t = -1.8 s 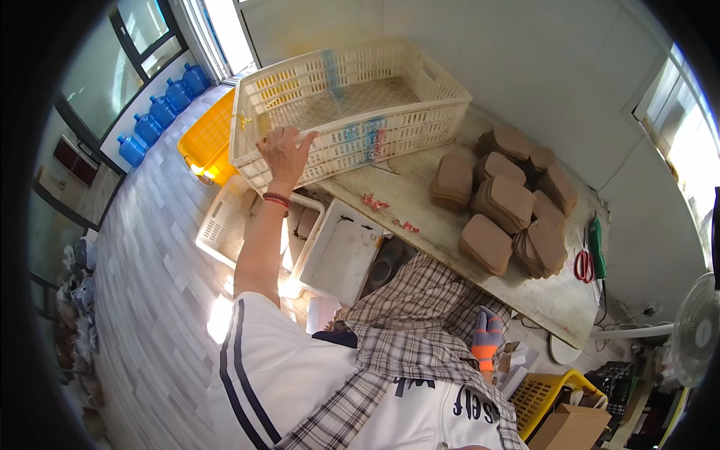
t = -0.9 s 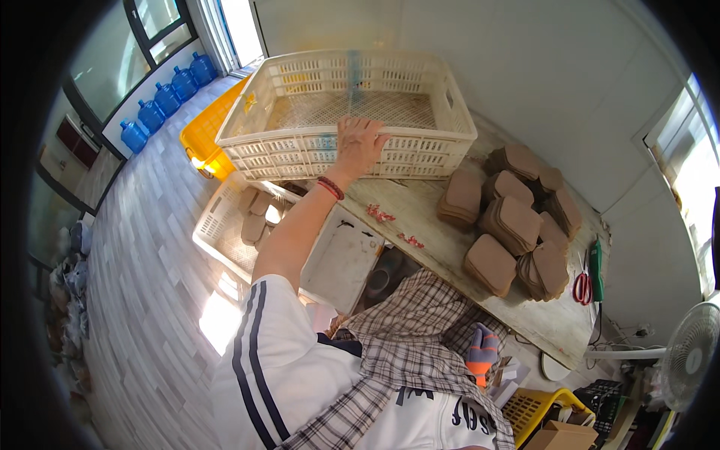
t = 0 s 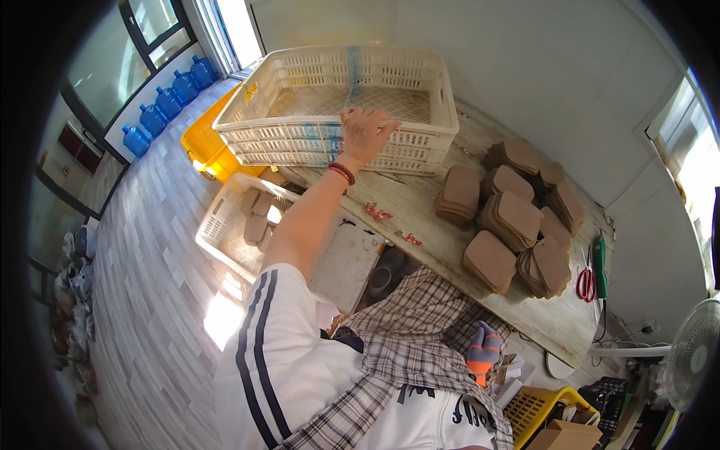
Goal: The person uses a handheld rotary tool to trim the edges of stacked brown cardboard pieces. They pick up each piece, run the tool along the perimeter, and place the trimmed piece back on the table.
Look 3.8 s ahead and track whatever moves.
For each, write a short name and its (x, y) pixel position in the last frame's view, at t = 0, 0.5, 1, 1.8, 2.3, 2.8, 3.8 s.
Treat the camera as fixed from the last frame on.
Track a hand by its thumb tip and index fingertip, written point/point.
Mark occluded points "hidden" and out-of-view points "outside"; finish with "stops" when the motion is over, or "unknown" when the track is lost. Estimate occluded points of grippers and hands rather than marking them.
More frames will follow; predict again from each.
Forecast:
cream plastic crate: (341, 110) (352, 113) (372, 121) (384, 119) stops
green electric cutter: (600, 265) (600, 265) (600, 265) (600, 265) (600, 265) (600, 265) (569, 343)
brown cardboard piece: hidden hidden hidden (493, 257) (499, 250) (514, 230) (513, 232)
stack of brown cardboard pieces: (489, 262) (489, 262) (489, 262) (489, 262) (496, 253) (511, 234) (517, 240)
fanned stack of brown cardboard pieces: (546, 269) (546, 269) (546, 269) (546, 269) (547, 256) (561, 249) (561, 249)
left hand: (398, 123)/(386, 122) (347, 123)/(333, 133) (326, 124)/(316, 131) (463, 287)/(494, 251) (476, 268)/(505, 244) (493, 253)/(518, 226) (499, 233)/(517, 213)
right hand: (483, 330)/(483, 325) (483, 329)/(483, 323) (481, 328)/(483, 322) (523, 310)/(572, 309) (528, 283)/(561, 265) (587, 280)/(605, 275) (557, 350)/(568, 342)

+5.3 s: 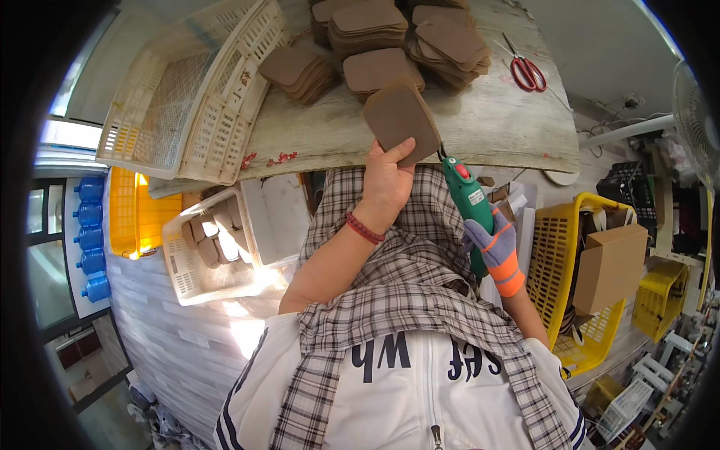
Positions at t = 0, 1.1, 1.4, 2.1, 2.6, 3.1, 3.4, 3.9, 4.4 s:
green electric cutter: (471, 208) (479, 197) (481, 200) (464, 213) (461, 206) (463, 207) (463, 212) (459, 211) (450, 215)
brown cardboard piece: (402, 124) (425, 154) (420, 160) (403, 176) (401, 181) (391, 175) (384, 170) (383, 171) (384, 182)
left hand: (410, 139)/(399, 120) (430, 174)/(425, 152) (416, 178)/(416, 156) (388, 191)/(403, 166) (390, 195)/(405, 169) (381, 171)/(382, 155) (377, 158)/(377, 147) (378, 159)/(380, 147) (384, 173)/(387, 162)
right hand: (465, 222)/(470, 207) (473, 211)/(477, 197) (475, 215)/(479, 202) (460, 233)/(468, 211) (456, 226)/(460, 205) (460, 226)/(463, 208) (461, 231)/(464, 212) (458, 233)/(462, 214) (451, 237)/(455, 214)

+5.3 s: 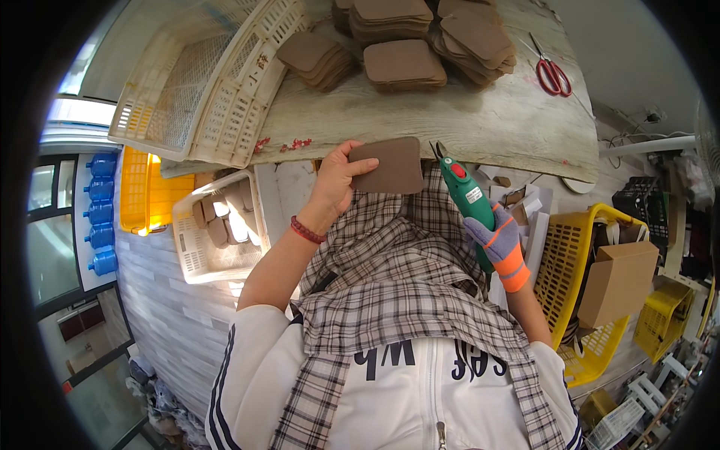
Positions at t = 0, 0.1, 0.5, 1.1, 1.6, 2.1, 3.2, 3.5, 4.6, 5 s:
green electric cutter: (471, 202) (467, 200) (465, 199) (470, 199) (468, 197) (473, 192) (482, 184) (487, 179) (483, 204) (479, 200)
brown cardboard piece: (386, 165) (389, 166) (392, 171) (332, 132) stops
brown cardboard piece: (402, 61) (402, 61) (402, 61) (402, 61) (402, 61) (402, 60) (416, 100) (428, 120) (417, 156) (414, 172)
left hand: (376, 160)/(370, 148) (379, 161)/(372, 149) (384, 164)/(379, 150) (320, 130)/(315, 120) (382, 74)/(376, 47) (385, 71)/(373, 50) (423, 116)/(414, 101) (435, 137)/(429, 120) (404, 171)/(415, 143) (402, 183)/(418, 159)
right hand: (465, 219)/(471, 202) (461, 219)/(467, 200) (458, 218)/(466, 199) (463, 223)/(474, 197) (460, 221)/(477, 190) (462, 215)/(480, 185) (466, 207)/(481, 183) (470, 203)/(485, 180) (475, 229)/(485, 200) (471, 225)/(478, 200)

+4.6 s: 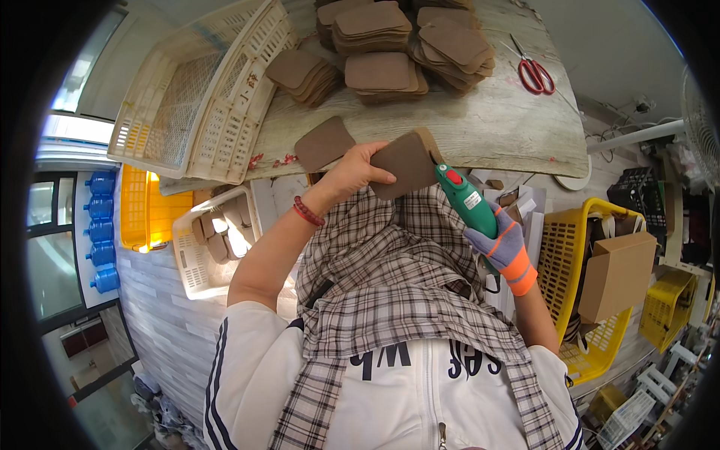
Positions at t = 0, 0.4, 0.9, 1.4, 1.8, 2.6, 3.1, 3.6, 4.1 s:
green electric cutter: (470, 206) (465, 203) (465, 211) (454, 217) (449, 214) (515, 151) (515, 103) (513, 120) (513, 120)
brown cardboard piece: (404, 164) (402, 179) (386, 171) (381, 182) (386, 195) (353, 166) (316, 146) stops
left hand: (392, 180)/(402, 152) (392, 191)/(406, 167) (378, 160)/(379, 149) (381, 169)/(384, 159) (391, 184)/(395, 174) (343, 154)/(344, 133) (314, 158)/(314, 143) outside outside
right hand: (466, 232)/(474, 203) (461, 229)/(468, 203) (464, 238)/(469, 213) (458, 247)/(463, 216) (451, 243)/(457, 213) (504, 169)/(522, 150) (511, 121)/(532, 104) (470, 215)/(462, 194) (399, 357)/(376, 339)

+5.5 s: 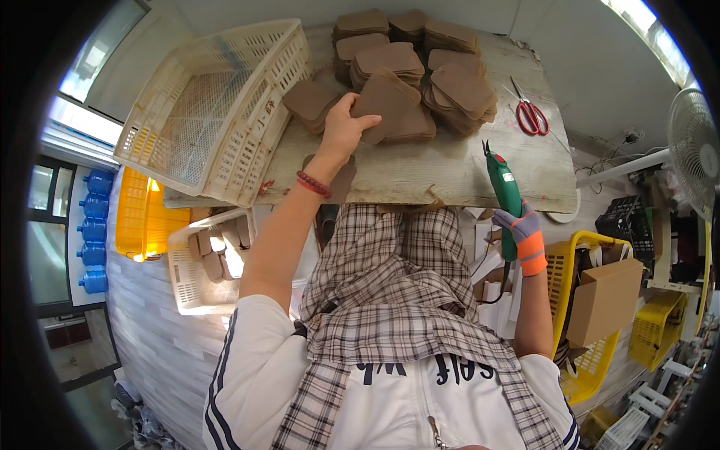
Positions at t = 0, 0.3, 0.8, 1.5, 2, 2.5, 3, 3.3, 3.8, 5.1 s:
green electric cutter: (506, 193) (477, 216) (468, 225) (473, 224) (481, 220) (480, 237) (468, 240) (465, 239) (453, 246) (451, 244)
brown cardboard piece: (385, 106) (391, 138) (401, 146) (414, 164) (425, 183) (414, 188) (410, 214) (402, 215) (382, 213) (377, 211)
left hand: (383, 118)/(373, 105) (393, 148)/(385, 136) (405, 156)/(394, 141) (418, 177)/(413, 160) (426, 197)/(424, 181) (403, 202)/(408, 180) (399, 221)/(407, 204) (389, 213)/(393, 199) (379, 195)/(377, 187) (369, 196)/(365, 185)
right hand: (498, 207)/(505, 200) (468, 232)/(474, 223) (459, 241)/(465, 232) (463, 241)/(469, 233) (470, 236)/(476, 222) (472, 256)/(479, 242) (461, 259)/(467, 246) (461, 258)/(464, 247) (457, 268)/(459, 255) (452, 267)/(457, 251)

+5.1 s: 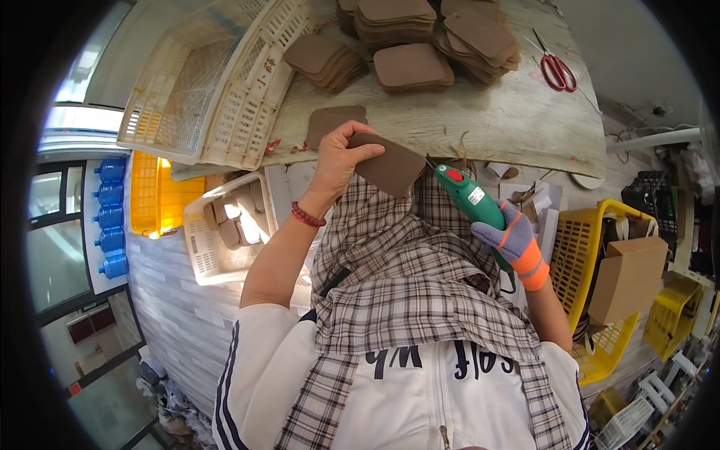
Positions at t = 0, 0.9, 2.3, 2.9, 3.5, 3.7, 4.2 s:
green electric cutter: (472, 201) (466, 203) (481, 187) (487, 179) (492, 177) (494, 175) (501, 176)
brown cardboard piece: (388, 164) (394, 176) (334, 126) stops
brown cardboard piece: (409, 64) (409, 64) (415, 64) (409, 91) (425, 108) (432, 120) (436, 137)
left hand: (381, 149)/(376, 137) (396, 161)/(393, 150) (397, 70)/(388, 51) (414, 106)/(405, 88) (428, 122)/(422, 104) (435, 134)/(433, 115) (431, 151)/(432, 130)
right hand: (473, 227)/(480, 211) (466, 232)/(475, 210) (473, 205)/(482, 193) (477, 198)/(485, 190) (484, 199)/(490, 190) (487, 196)/(492, 188) (494, 198)/(500, 187)

